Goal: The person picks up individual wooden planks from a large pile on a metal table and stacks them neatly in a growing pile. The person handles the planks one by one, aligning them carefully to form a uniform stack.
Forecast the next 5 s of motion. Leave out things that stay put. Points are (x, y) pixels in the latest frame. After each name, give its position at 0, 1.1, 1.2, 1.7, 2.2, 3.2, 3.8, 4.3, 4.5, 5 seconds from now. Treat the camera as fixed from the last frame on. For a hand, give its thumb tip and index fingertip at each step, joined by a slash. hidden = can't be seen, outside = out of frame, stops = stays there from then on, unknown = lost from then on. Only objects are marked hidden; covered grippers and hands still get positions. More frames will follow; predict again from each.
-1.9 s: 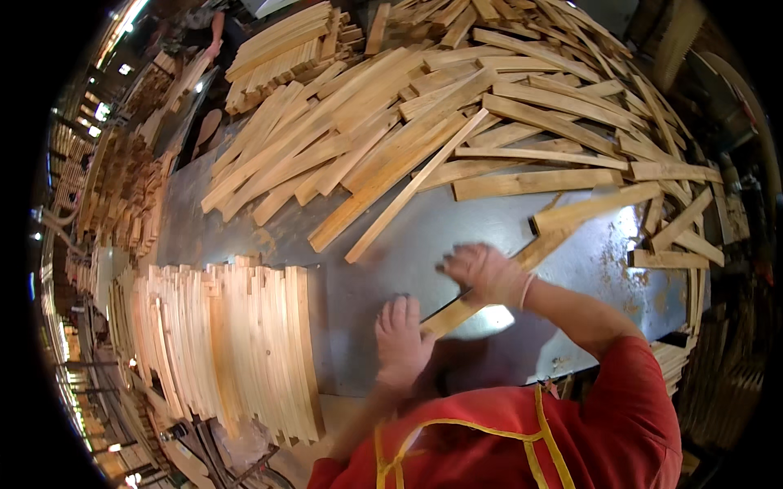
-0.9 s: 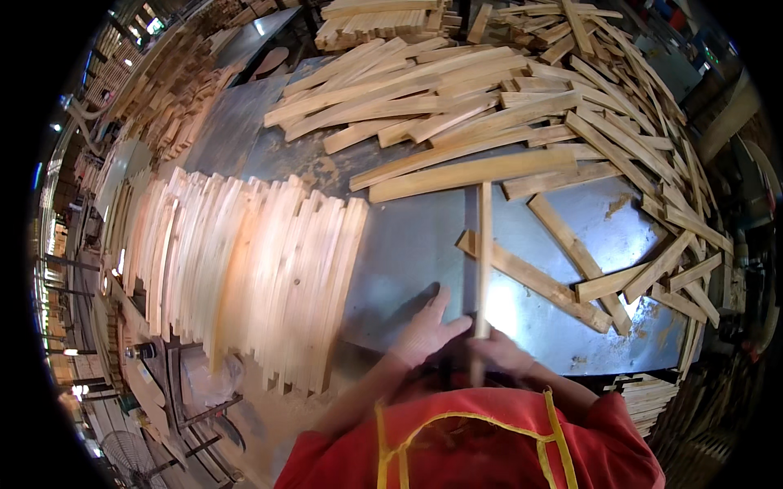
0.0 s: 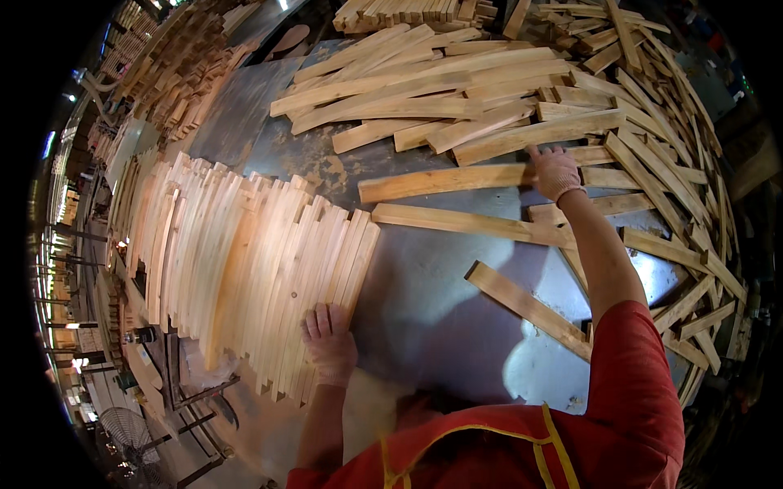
wooden plank: (531, 312) (531, 312) (531, 312) (531, 312) (531, 312) (497, 325) (409, 317) (364, 305) stops
tan wooden plank: (455, 180) (445, 309) (420, 322) (320, 279) (284, 293) stops
wooden plank: (471, 224) (471, 224) (471, 224) (461, 219) (384, 296) (359, 295) (359, 295) hidden hidden hidden
wooden plank: hidden hidden hidden hidden hidden (677, 320) (426, 317) (374, 312) stops
wooden plank: hidden hidden hidden hidden hidden hidden (598, 242) (598, 242) (601, 242) (424, 315)
left hand: (343, 330)/(334, 306) (413, 349)/(406, 319) (437, 348)/(438, 334) (316, 352)/(289, 323) (300, 338)/(284, 317) (445, 362)/(439, 332) (416, 348)/(413, 322) (375, 358)/(353, 326) (364, 353)/(346, 323) (365, 348)/(346, 323)
right hand: (540, 178)/(537, 158) (489, 365)/(475, 342) (457, 386)/(443, 366) (532, 261)/(534, 226) (378, 367)/(393, 347) (653, 313)/(653, 312) (422, 382)/(418, 355) (406, 311)/(409, 292) (570, 235)/(587, 220) (414, 367)/(431, 340)

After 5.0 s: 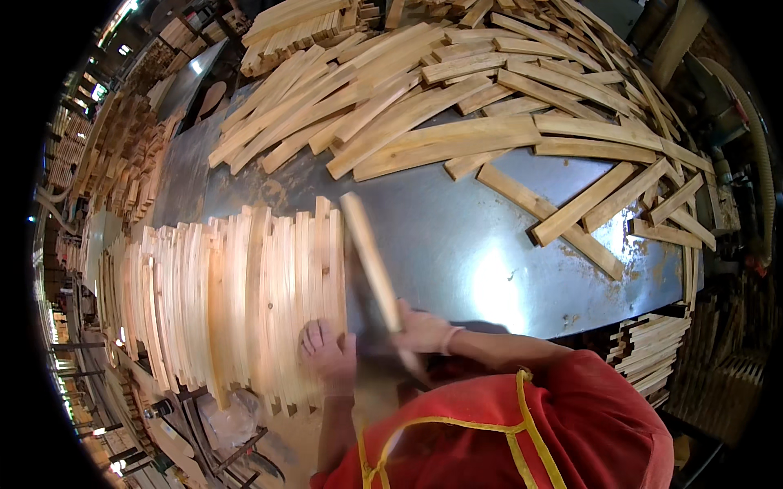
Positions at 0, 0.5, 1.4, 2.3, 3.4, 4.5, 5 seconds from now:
wooden plank: (377, 279) (344, 292) hidden hidden hidden hidden hidden
wooden plank: (584, 203) (587, 204) (422, 258) (348, 280) hidden hidden hidden
wooden plank: (552, 220) (552, 220) (527, 210) (352, 266) hidden hidden hidden
long wooden plank: hidden hidden (331, 168) (331, 168) (376, 276) hidden hidden
wooden plank: hidden hidden hidden hidden hidden (434, 214) (405, 288)
left hand: (349, 339)/(323, 319) (354, 330)/(334, 303) (418, 345)/(401, 326) (376, 324)/(353, 297) (381, 322)/(359, 299) (388, 326)/(363, 300) (354, 382)/(320, 383)
right hand: (395, 338)/(405, 310) (549, 228)/(539, 196) (543, 240)/(548, 213) (384, 220)/(381, 206) (395, 321)/(396, 309) (482, 230)/(461, 196) (389, 286)/(403, 280)

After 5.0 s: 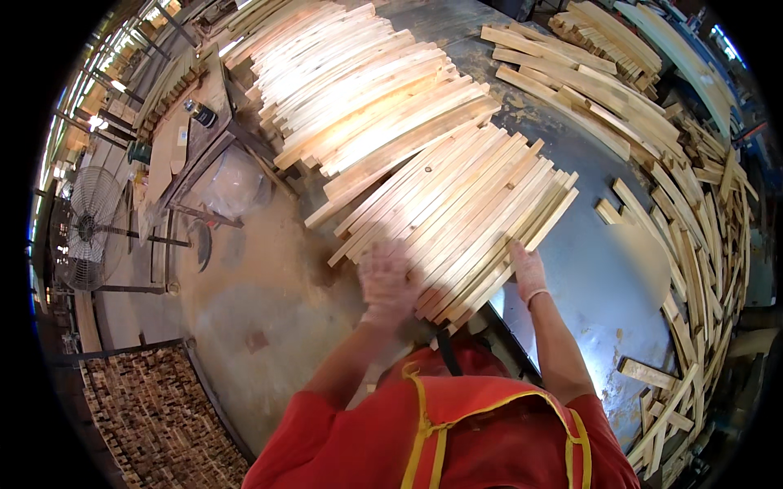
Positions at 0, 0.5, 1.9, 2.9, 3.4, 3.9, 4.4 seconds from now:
tan wooden plank: (404, 147) (404, 147) (403, 147) (353, 77) hidden hidden hidden
wooden plank: (516, 259) (489, 268) (498, 266) (495, 271) hidden hidden hidden
bundle of wooden planks: (489, 232) (489, 232) (489, 232) (489, 232) (487, 241) (510, 244) (606, 96)
left hand: (417, 273)/(395, 244) (328, 226)/(336, 229) (386, 201)/(370, 176) (327, 116)/(312, 92) (395, 273)/(408, 273) (495, 238)/(467, 217) (546, 100)/(515, 53)
right hand: (515, 245)/(517, 254) (473, 263)/(474, 275) (501, 266)/(522, 253) (498, 256)/(532, 248) (508, 257)/(541, 245) (535, 260)/(545, 257) (614, 153)/(625, 137)

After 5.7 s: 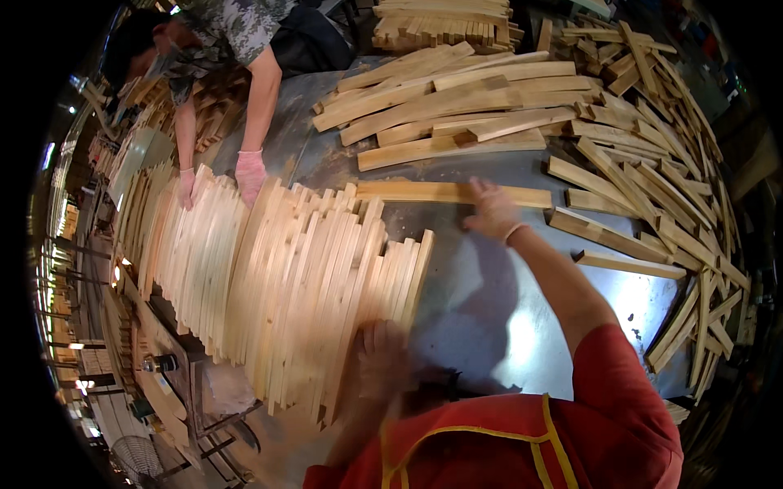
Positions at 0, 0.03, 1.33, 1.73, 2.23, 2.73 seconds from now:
long wooden plank: (453, 193) (453, 194) (594, 306) (562, 323) (496, 317) (430, 296)
wooden plank: (609, 236) (609, 236) (609, 307) (585, 328) (512, 316) (443, 297)
wooden plank: hidden hidden (654, 247) (618, 251) (553, 307) (467, 323)
left hand: (408, 352)/(396, 325) (405, 352)/(393, 326) (481, 356)/(476, 320) (512, 365)/(510, 334) (479, 387)/(464, 361) (430, 365)/(415, 330)
right hand: (468, 221)/(473, 187) (482, 218)/(486, 184) (571, 325)/(568, 305) (614, 255)/(614, 239) (549, 295)/(550, 294) (519, 355)/(518, 339)

